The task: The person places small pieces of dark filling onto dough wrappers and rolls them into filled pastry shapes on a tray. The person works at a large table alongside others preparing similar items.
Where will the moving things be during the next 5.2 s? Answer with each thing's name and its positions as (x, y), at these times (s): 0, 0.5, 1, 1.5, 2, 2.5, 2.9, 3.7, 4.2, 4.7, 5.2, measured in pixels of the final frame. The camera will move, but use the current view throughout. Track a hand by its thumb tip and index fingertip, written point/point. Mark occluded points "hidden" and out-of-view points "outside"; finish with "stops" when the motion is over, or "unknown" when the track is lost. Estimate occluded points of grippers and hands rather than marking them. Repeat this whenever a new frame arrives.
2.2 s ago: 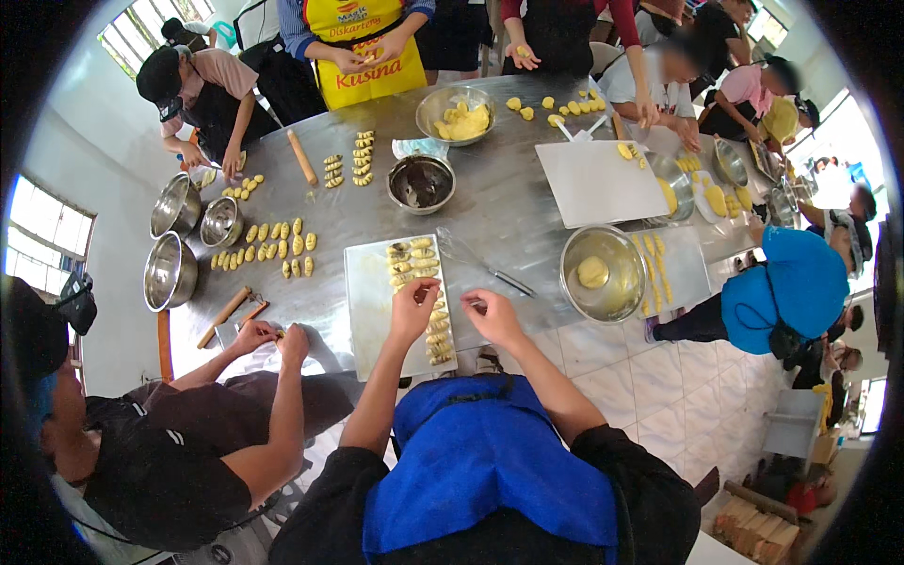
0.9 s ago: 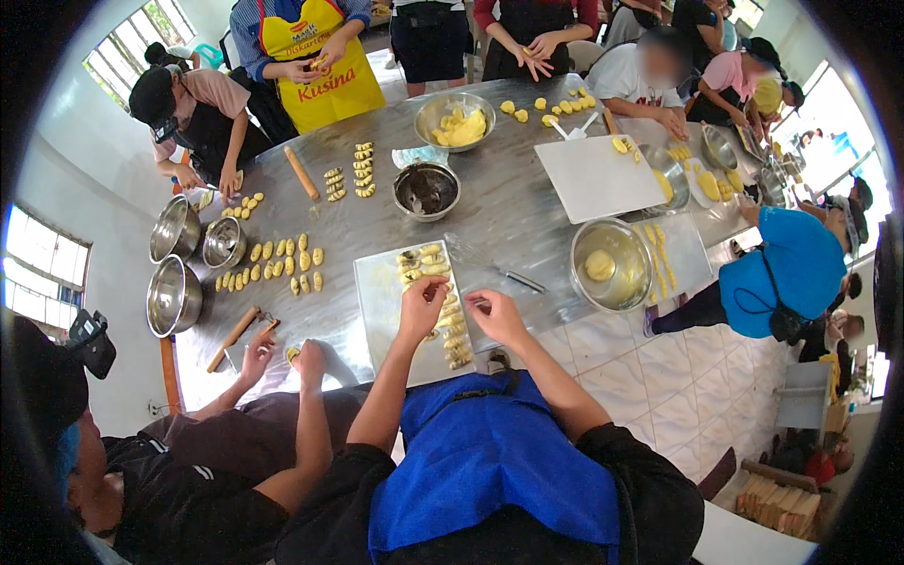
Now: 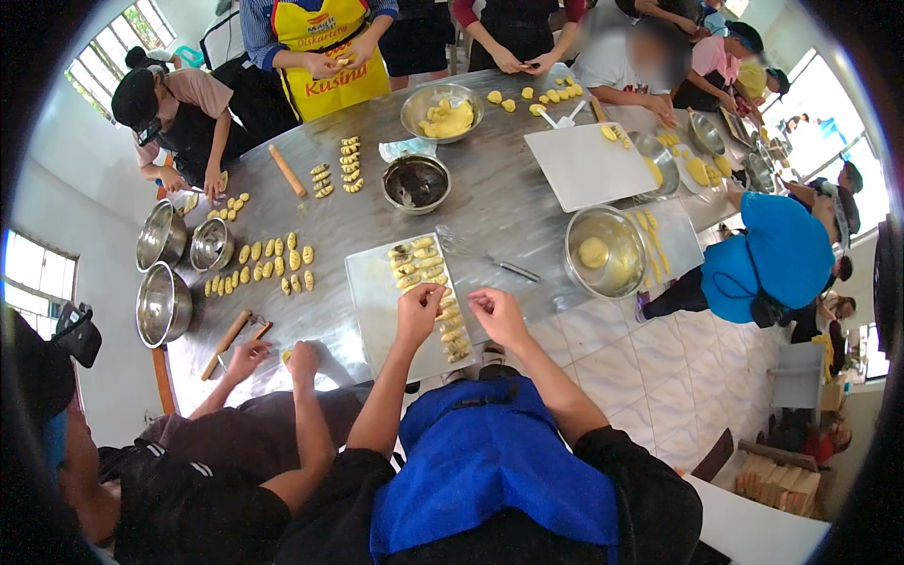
left hand: (441, 290)/(443, 291) (464, 278)/(462, 287) (494, 267)/(493, 266) (509, 287)/(507, 285) (508, 281)/(505, 278) (471, 295)/(468, 291) (429, 302)/(430, 303) (427, 294)/(428, 294) (458, 279)/(458, 277) (495, 271)/(496, 268) (504, 272)/(503, 269)
right hand: (473, 303)/(471, 298) (494, 295)/(494, 297) (518, 285)/(517, 284) (536, 295)/(533, 293) (537, 288)/(534, 285) (493, 293)/(490, 290) (453, 298)/(452, 299) (448, 290)/(451, 291) (489, 278)/(491, 278) (528, 277)/(529, 277) (536, 282)/(537, 283)

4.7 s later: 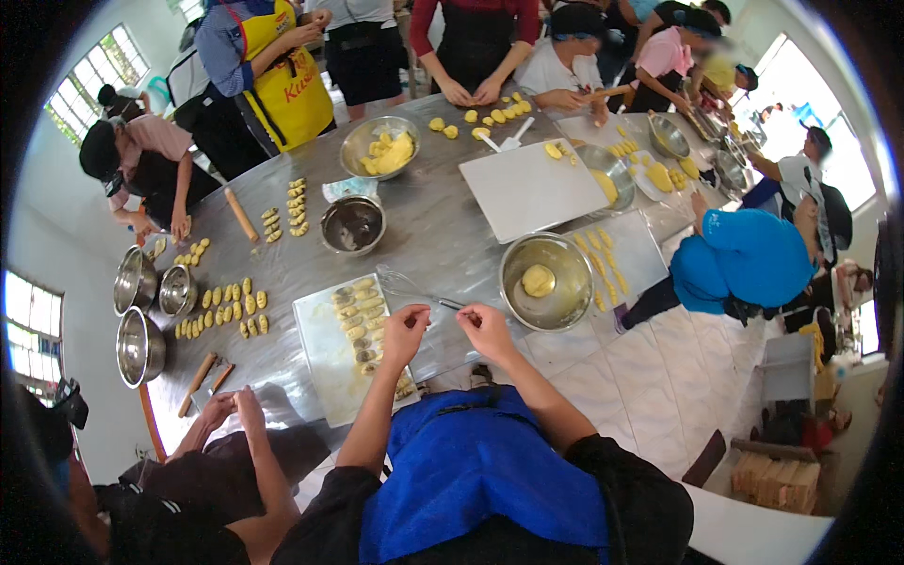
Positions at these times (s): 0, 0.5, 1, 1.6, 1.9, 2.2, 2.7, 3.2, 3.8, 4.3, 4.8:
left hand: (425, 313)/(427, 309) (434, 312)/(435, 309) (425, 314)/(427, 310) (426, 313)/(428, 311) (426, 315)/(428, 311) (419, 315)/(419, 312) (394, 319)/(396, 320) (362, 337)/(365, 337) (356, 342)/(356, 338) (348, 344)/(349, 341) (346, 349)/(346, 346)
right hand: (459, 317)/(462, 316) (467, 321)/(470, 321) (459, 320)/(461, 320) (461, 320)/(462, 322) (461, 320)/(463, 320) (456, 321)/(457, 320) (433, 320)/(435, 320) (404, 330)/(403, 330) (394, 332)/(394, 333) (385, 336)/(385, 336) (379, 342)/(379, 342)

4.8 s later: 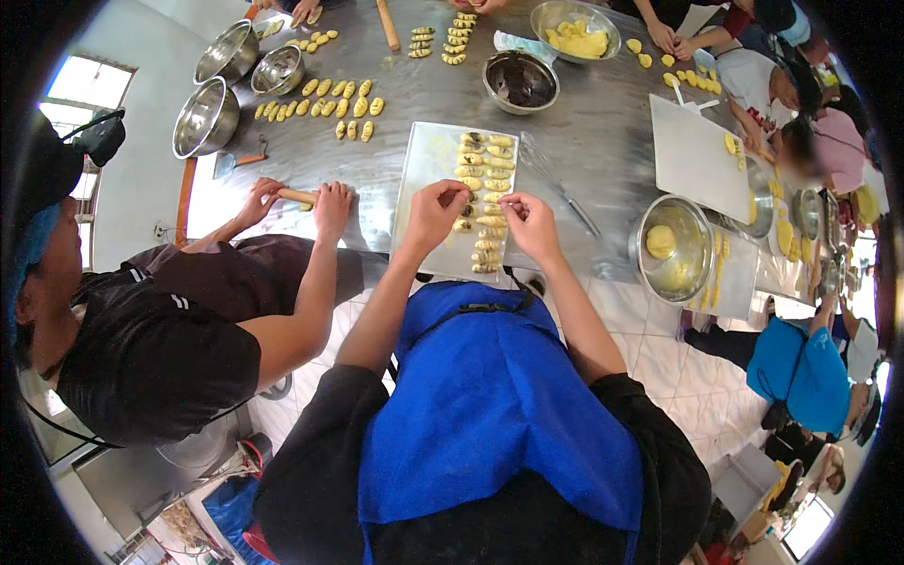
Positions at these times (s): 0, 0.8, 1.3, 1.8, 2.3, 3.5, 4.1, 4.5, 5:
left hand: (465, 194)/(466, 191) (486, 186)/(487, 185) (483, 193)/(483, 191) (478, 190)/(477, 200) (481, 192)/(482, 192) (482, 195)/(481, 194) (484, 200)/(484, 200) (501, 196)/(500, 200) (500, 318)/(510, 301)
right hand: (503, 205)/(501, 205) (525, 210)/(524, 208) (525, 211)/(522, 208) (522, 211)/(522, 212) (531, 211)/(528, 211) (532, 209)/(529, 208) (538, 217)/(539, 220) (549, 220)/(549, 221) (555, 197)/(554, 197)

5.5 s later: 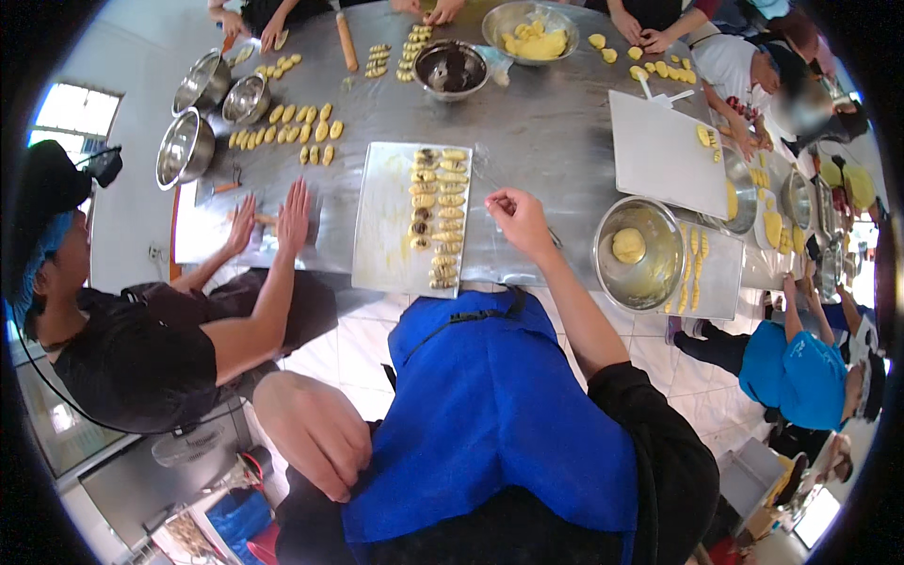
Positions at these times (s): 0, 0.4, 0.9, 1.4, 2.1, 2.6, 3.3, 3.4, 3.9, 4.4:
left hand: (327, 487)/(348, 492) (291, 468)/(322, 474) (421, 205)/(417, 207) (423, 218)/(424, 218) (351, 523)/(379, 524) (340, 517)/(352, 521) (272, 484)/(294, 485) (268, 484)/(289, 487) (367, 188)/(382, 191) (429, 186)/(429, 186)
right hand: (489, 205)/(489, 204) (475, 212)/(475, 212) (493, 198)/(494, 198) (503, 224)/(504, 224) (484, 206)/(486, 204) (491, 207)/(490, 203) (484, 205)/(485, 203) (471, 203)/(473, 201) (471, 195)/(474, 194) (463, 192)/(467, 191)

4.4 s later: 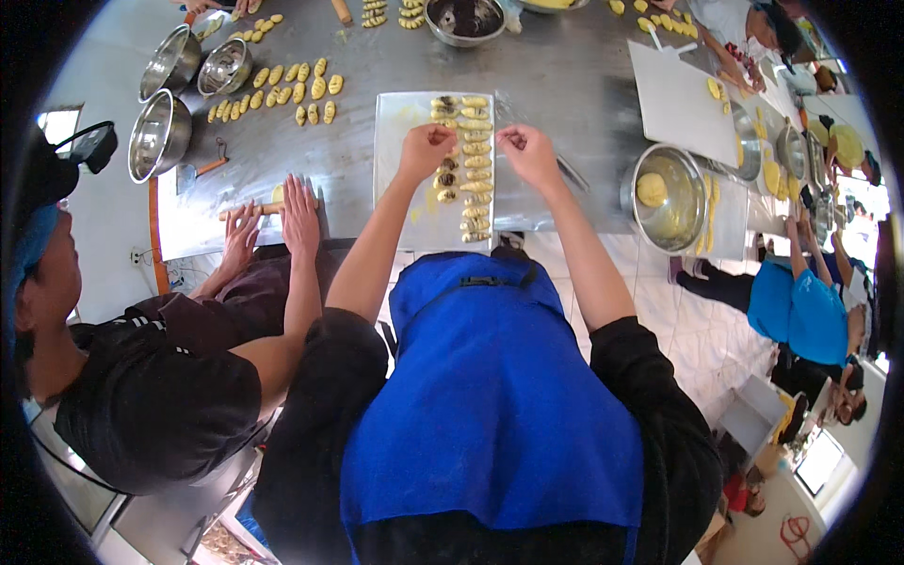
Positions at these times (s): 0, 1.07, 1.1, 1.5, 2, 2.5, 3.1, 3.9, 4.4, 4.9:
left hand: (453, 137)/(451, 137) (473, 140)/(470, 142) (471, 139)/(469, 141) (469, 140)/(467, 136) (463, 170)/(466, 167) (499, 155)/(496, 154) (460, 145)/(478, 159) (515, 155)/(515, 160) (496, 161)/(494, 161) (497, 169)/(493, 164)
right hand: (497, 141)/(499, 140) (520, 142)/(520, 142) (519, 142)/(520, 142) (513, 147)/(514, 149) (493, 157)/(493, 164) (507, 147)/(504, 150) (506, 152)/(499, 171) (534, 169)/(530, 169) (507, 161)/(505, 162) (509, 170)/(507, 171)

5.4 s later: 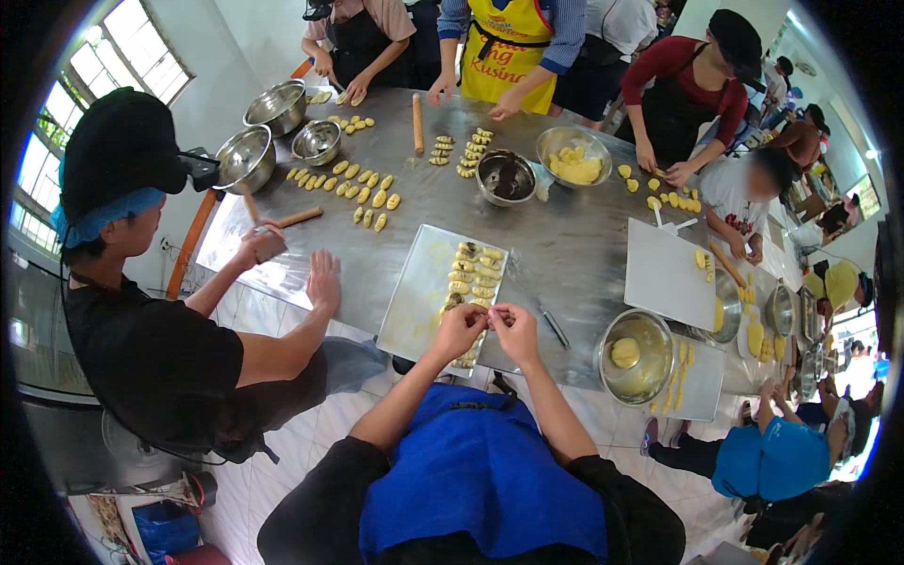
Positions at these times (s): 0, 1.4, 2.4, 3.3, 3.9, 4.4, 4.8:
left hand: (485, 318)/(485, 315) (478, 320)/(479, 316) (466, 313)/(468, 313) (494, 318)/(491, 322) (518, 321)/(516, 324) (507, 308)/(506, 312) (502, 311)/(500, 314)
right hand: (492, 310)/(491, 311) (492, 314)/(493, 311) (490, 324)/(491, 320) (507, 337)/(509, 333) (536, 339)/(537, 336) (531, 327)/(531, 323) (523, 329)/(523, 324)

